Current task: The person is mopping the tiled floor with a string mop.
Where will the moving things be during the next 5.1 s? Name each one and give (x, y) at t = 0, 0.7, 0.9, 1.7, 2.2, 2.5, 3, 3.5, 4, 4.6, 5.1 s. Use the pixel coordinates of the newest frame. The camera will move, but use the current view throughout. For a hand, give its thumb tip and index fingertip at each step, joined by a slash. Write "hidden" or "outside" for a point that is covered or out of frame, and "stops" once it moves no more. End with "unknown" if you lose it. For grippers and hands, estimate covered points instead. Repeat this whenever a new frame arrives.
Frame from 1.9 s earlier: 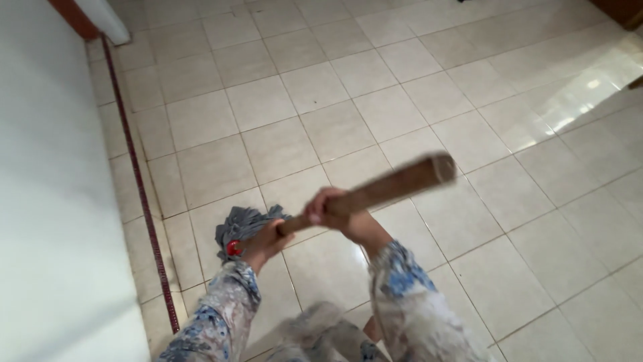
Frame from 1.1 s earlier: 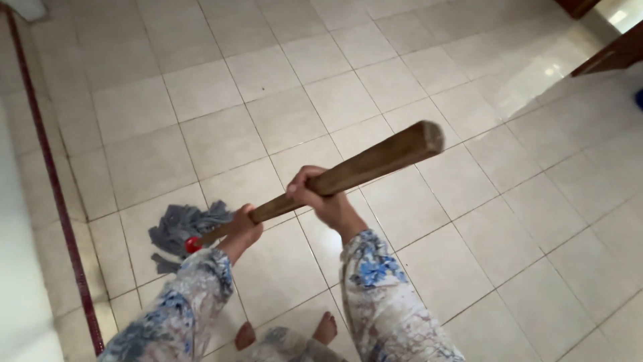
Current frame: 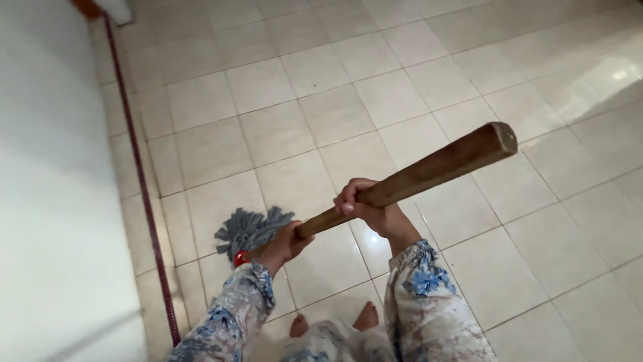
string mop with wooden handle and gray head: (309, 227) (327, 266) (362, 265) (405, 276) (323, 314) (320, 310) (402, 312) (474, 321) outside outside outside
left hand: (314, 237)/(306, 233) (320, 247)/(325, 254) (350, 251)/(354, 252) (399, 267)/(388, 265) (324, 307)/(314, 302) (319, 300)/(308, 294) (379, 294)/(374, 286) (439, 298)/(433, 293) (398, 331)/(395, 329) outside/(307, 351) (322, 344)/(311, 324)
right hand: (341, 205)/(354, 206) (372, 263)/(382, 269) (426, 272)/(436, 279) (552, 271)/(550, 277) (399, 282)/(406, 283) (381, 287)/(390, 287) (508, 316)/(525, 324) outside outside outside outside

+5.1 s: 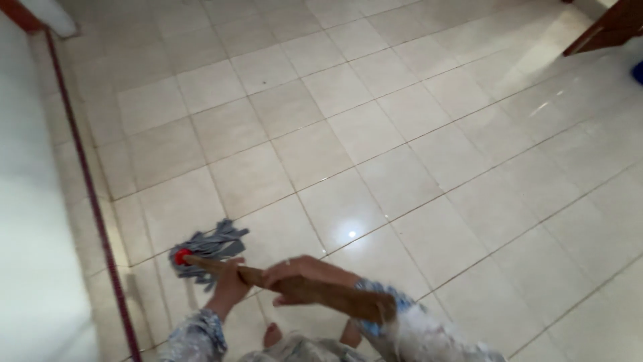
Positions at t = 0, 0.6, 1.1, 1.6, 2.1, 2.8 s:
string mop with wooden handle and gray head: (249, 276) (254, 254) (256, 272) (275, 273) (331, 262) (245, 297)
left hand: (253, 273)/(242, 256) (258, 261)/(249, 247) (260, 273)/(255, 266) (269, 268)/(270, 265) (329, 256)/(328, 253) (263, 295)/(261, 292)
right hand: (277, 304)/(266, 282) (281, 274)/(269, 261) (287, 296)/(285, 288) (310, 300)/(307, 295) (369, 298)/(371, 304) (273, 350)/(278, 343)

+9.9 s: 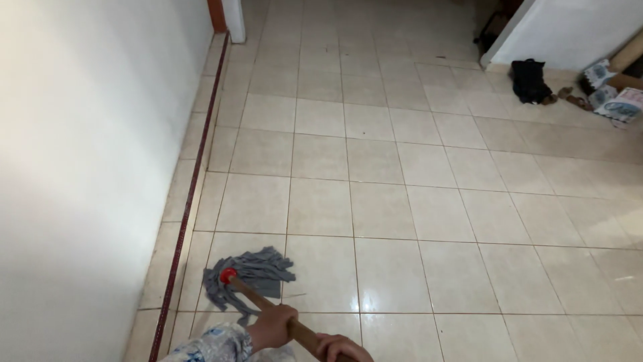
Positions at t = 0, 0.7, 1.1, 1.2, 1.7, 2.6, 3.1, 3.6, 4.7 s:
string mop with wooden handle and gray head: (269, 308) (381, 329) (419, 324) (417, 319) (379, 300) (321, 259) (328, 274) (345, 286) (300, 231)
left hand: (295, 329)/(293, 323) (401, 343)/(409, 327) (436, 335)/(437, 332) (432, 330)/(432, 329) (390, 307)/(386, 309) (330, 265)/(326, 261) (338, 291)/(338, 282) (349, 308)/(359, 295) (312, 239)/(309, 241)
right hand: (331, 354)/(334, 360) outside outside outside (401, 325)/(404, 311) (328, 287)/(334, 284) (377, 307)/(369, 288) (390, 329)/(379, 332) (324, 272)/(323, 267)

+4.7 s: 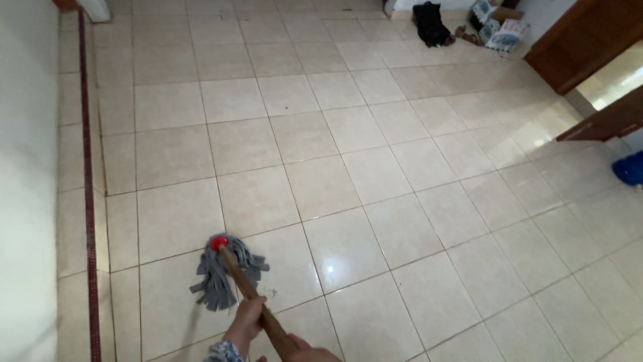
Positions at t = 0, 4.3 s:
string mop with wooden handle and gray head: (249, 294) (220, 291)
left hand: (266, 296)/(262, 296) (270, 315)/(251, 305)

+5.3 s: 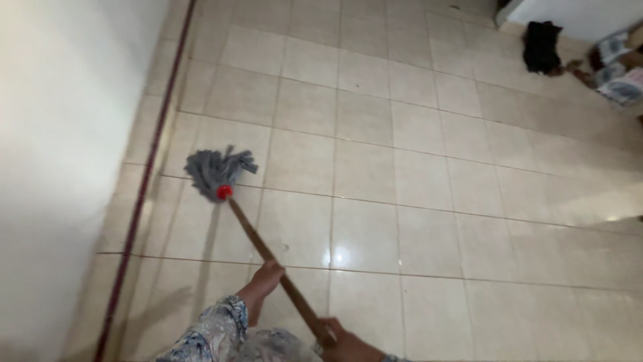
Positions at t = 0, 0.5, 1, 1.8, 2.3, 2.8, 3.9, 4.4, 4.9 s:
string mop with wooden handle and gray head: (259, 245) (257, 257) (229, 197) (228, 194) (224, 183) (216, 135) (283, 219) (275, 188) (259, 150)
left hand: (284, 269)/(280, 263) (289, 289)/(273, 282) (251, 221)/(238, 218) (250, 233)/(247, 231) (245, 220)/(243, 219) (226, 160)/(227, 162) (311, 278)/(298, 265) (286, 228)/(281, 222) (255, 180)/(261, 182)

